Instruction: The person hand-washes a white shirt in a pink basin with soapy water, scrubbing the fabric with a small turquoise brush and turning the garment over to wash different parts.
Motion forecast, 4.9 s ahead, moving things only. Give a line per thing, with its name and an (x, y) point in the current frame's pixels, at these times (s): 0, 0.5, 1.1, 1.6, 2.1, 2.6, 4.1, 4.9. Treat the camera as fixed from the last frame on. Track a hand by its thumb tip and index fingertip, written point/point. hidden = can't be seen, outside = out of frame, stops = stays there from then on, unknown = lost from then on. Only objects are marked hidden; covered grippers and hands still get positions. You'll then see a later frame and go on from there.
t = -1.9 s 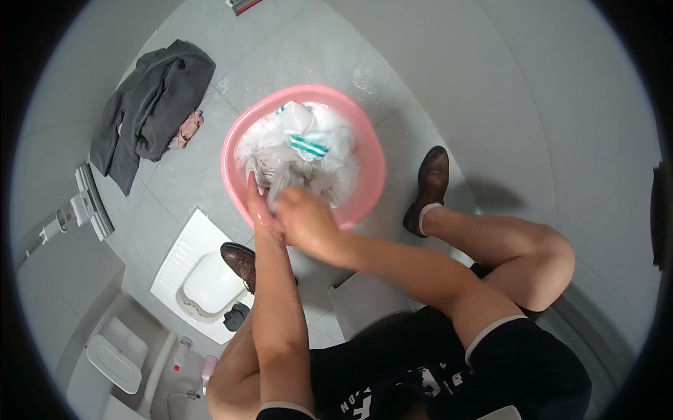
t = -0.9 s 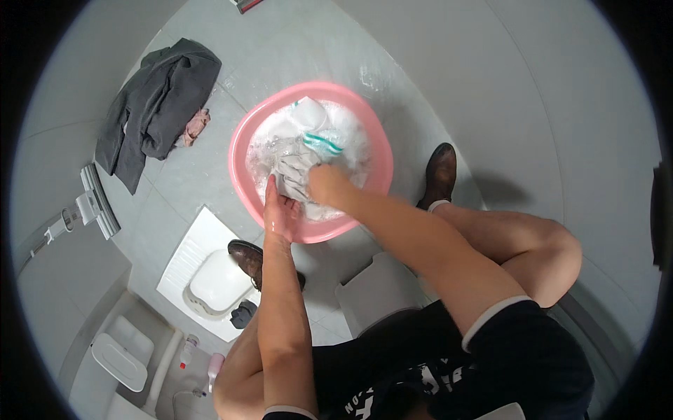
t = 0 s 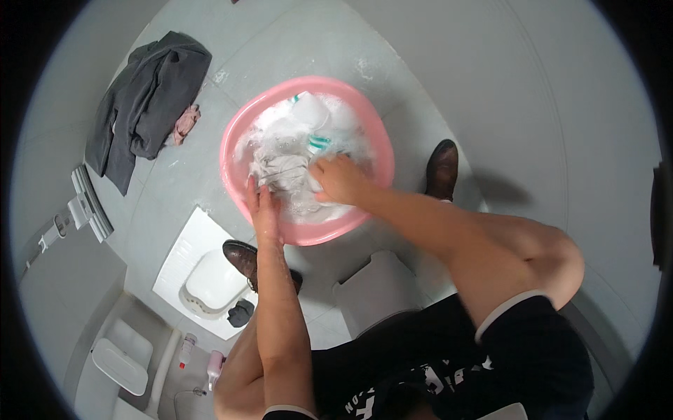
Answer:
white shirt: (286, 178) (285, 206) (293, 176) (286, 193) (288, 174) (292, 193) (340, 301) (318, 325)
left hand: (265, 183)/(258, 173) (258, 159)/(281, 147) (257, 178)/(256, 170) (257, 162)/(279, 154) (250, 176)/(251, 167) (251, 165)/(269, 156) (294, 331)/(278, 283) (244, 341)/(232, 303)
right hand: (318, 170)/(324, 162) (272, 274)/(272, 265) (322, 170)/(324, 160) (257, 250)/(260, 232) (318, 167)/(326, 158) (260, 254)/(257, 243) (400, 267)/(382, 244) (393, 318)/(426, 269)

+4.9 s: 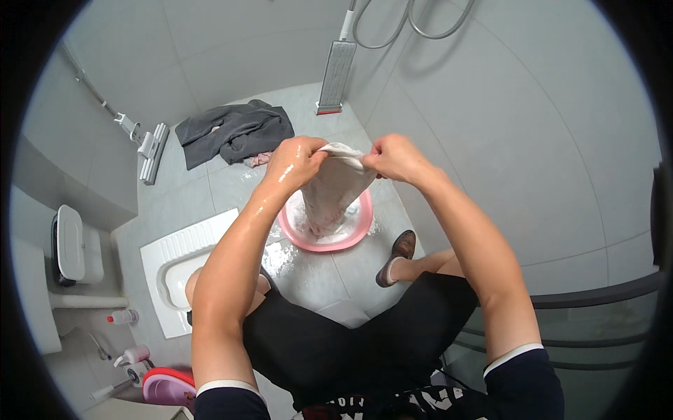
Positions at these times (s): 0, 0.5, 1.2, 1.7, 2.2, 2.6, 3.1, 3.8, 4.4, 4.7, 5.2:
white shirt: (334, 186) (332, 183) (341, 163) (329, 157) (346, 154) (340, 162) (330, 164) (334, 200) (324, 195) (320, 193) (324, 219)
left hand: (323, 155)/(323, 150) (333, 151)/(321, 156) (324, 150)/(319, 139) (294, 123)/(288, 126) (286, 161)/(275, 155) (241, 111)/(242, 110) (249, 108)/(254, 108) (270, 180)/(273, 167) (278, 185)/(276, 186) (285, 187)/(297, 180) (297, 209)/(305, 210)
right hand: (366, 163)/(375, 166) (372, 139)/(372, 146) (401, 104)/(394, 111) (394, 112)/(392, 119) (411, 83)/(419, 88) (429, 104)/(442, 105) (419, 114)/(419, 123) (418, 176)/(421, 171) (375, 180)/(371, 180) (345, 189)/(341, 181) (298, 204)/(302, 213)

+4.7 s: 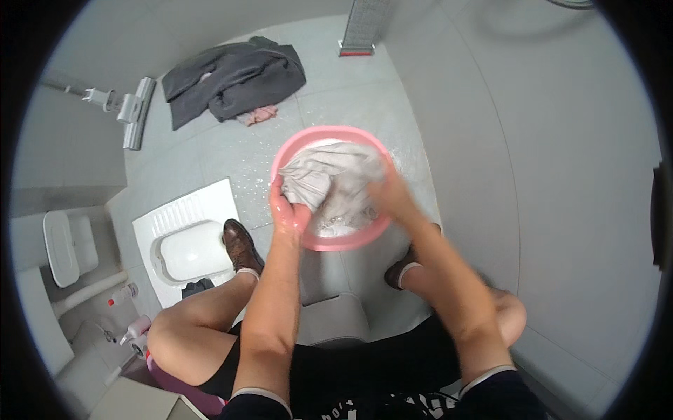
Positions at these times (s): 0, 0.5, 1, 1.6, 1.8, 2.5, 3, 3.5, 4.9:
white shirt: (331, 186) (336, 208) (332, 198) (331, 213) (330, 203) (331, 218) (332, 210) (315, 189) (321, 203)
left hand: (285, 170)/(304, 159) (304, 189)/(314, 190) (309, 173)/(326, 178) (316, 199)/(328, 198) (312, 194)/(323, 191) (314, 184)/(333, 192) (314, 189)/(315, 185) (299, 183)/(308, 186) (297, 180)/(319, 179)
right hand: (366, 189)/(363, 173) (304, 189)/(309, 198) (331, 186)/(337, 170) (319, 193)/(325, 193) (318, 197)/(321, 199) (311, 257)/(308, 234) (347, 176)/(346, 183) (311, 211)/(317, 207) (277, 233)/(282, 231)

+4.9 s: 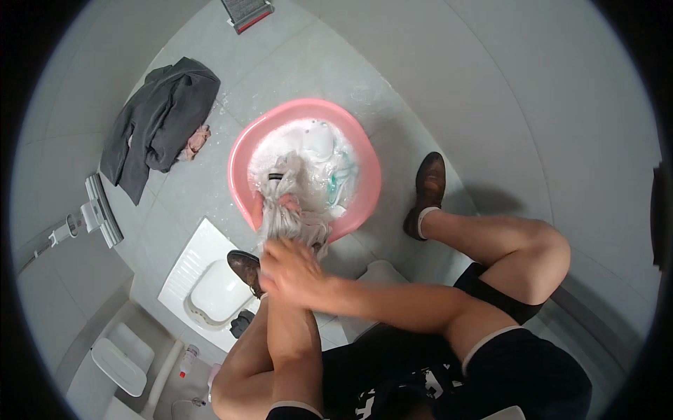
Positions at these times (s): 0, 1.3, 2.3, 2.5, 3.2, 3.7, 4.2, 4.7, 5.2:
white shirt: (289, 210) (287, 209) (317, 258) (313, 253) (269, 235) (268, 231) (297, 247) (316, 254) (299, 217)
left hand: (253, 201)/(275, 184) (260, 202)/(269, 191) (268, 246)/(260, 217) (269, 253)/(262, 234) (185, 276)/(182, 269) (252, 188)/(264, 183) (268, 196)/(276, 183) (266, 237)/(247, 222) (234, 246)/(233, 243)
right hand: (262, 270)/(267, 263) (264, 175)/(271, 180) (329, 243)/(280, 220) (340, 228)/(310, 199) (358, 137)/(350, 144) (274, 279)/(276, 268) (254, 232)/(273, 222) (315, 236)/(314, 226) (332, 151)/(325, 126)

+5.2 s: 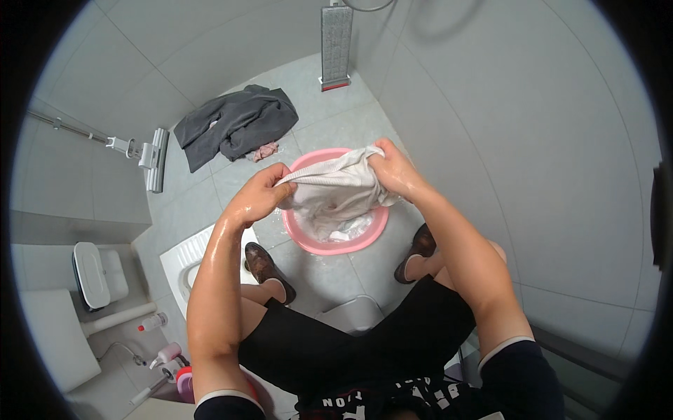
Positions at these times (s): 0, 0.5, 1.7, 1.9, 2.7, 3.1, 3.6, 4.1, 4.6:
white shirt: (336, 189) (317, 193) (318, 184) (328, 184) (342, 198) (346, 191) (346, 187) (331, 186) (355, 193)
left hand: (295, 187)/(292, 189) (293, 163)/(297, 164) (289, 155)/(295, 153) (288, 164)/(292, 153) (314, 196)/(310, 193) (294, 203)/(295, 193) (304, 179)/(305, 184) (275, 151)/(286, 155) (319, 209)/(315, 192)
right hand: (366, 159)/(365, 152) (337, 195)/(336, 175) (349, 209)/(350, 184) (368, 198)/(364, 182) (374, 168)/(369, 168) (385, 146)/(375, 154) (386, 147)/(377, 158) (391, 155)/(391, 160) (384, 155)/(382, 163)

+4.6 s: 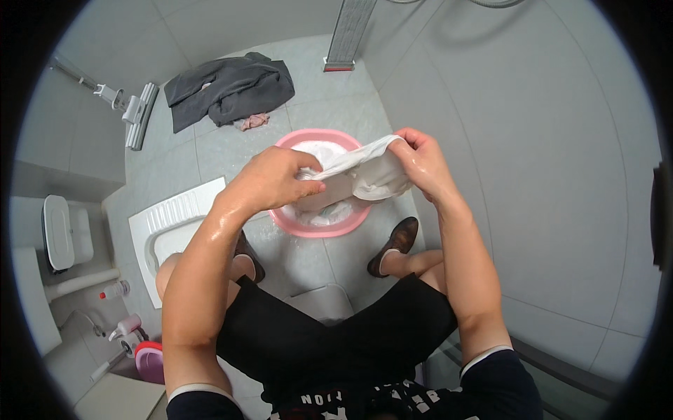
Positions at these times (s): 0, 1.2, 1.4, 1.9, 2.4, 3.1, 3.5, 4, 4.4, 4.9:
white shirt: (355, 173) (314, 155) (325, 156) (313, 188) (317, 183) (318, 215) (305, 198) (295, 202) (300, 203) (301, 201)
left hand: (315, 184)/(312, 166) (247, 92)/(247, 97) (253, 114)/(246, 112) (273, 172)/(280, 168) (301, 183)/(311, 183) (299, 191)/(287, 188) (295, 176)/(300, 175) (279, 180)/(278, 175) (289, 178)/(297, 178) (279, 180)/(280, 176)
right hand: (391, 140)/(386, 147) (405, 133)/(394, 128) (406, 126)/(398, 124) (376, 180)/(380, 179) (300, 200)/(302, 204) (326, 198)/(330, 199) (281, 205)/(283, 203) (312, 190)/(316, 193) (276, 215)/(279, 207) (321, 177)/(320, 185)

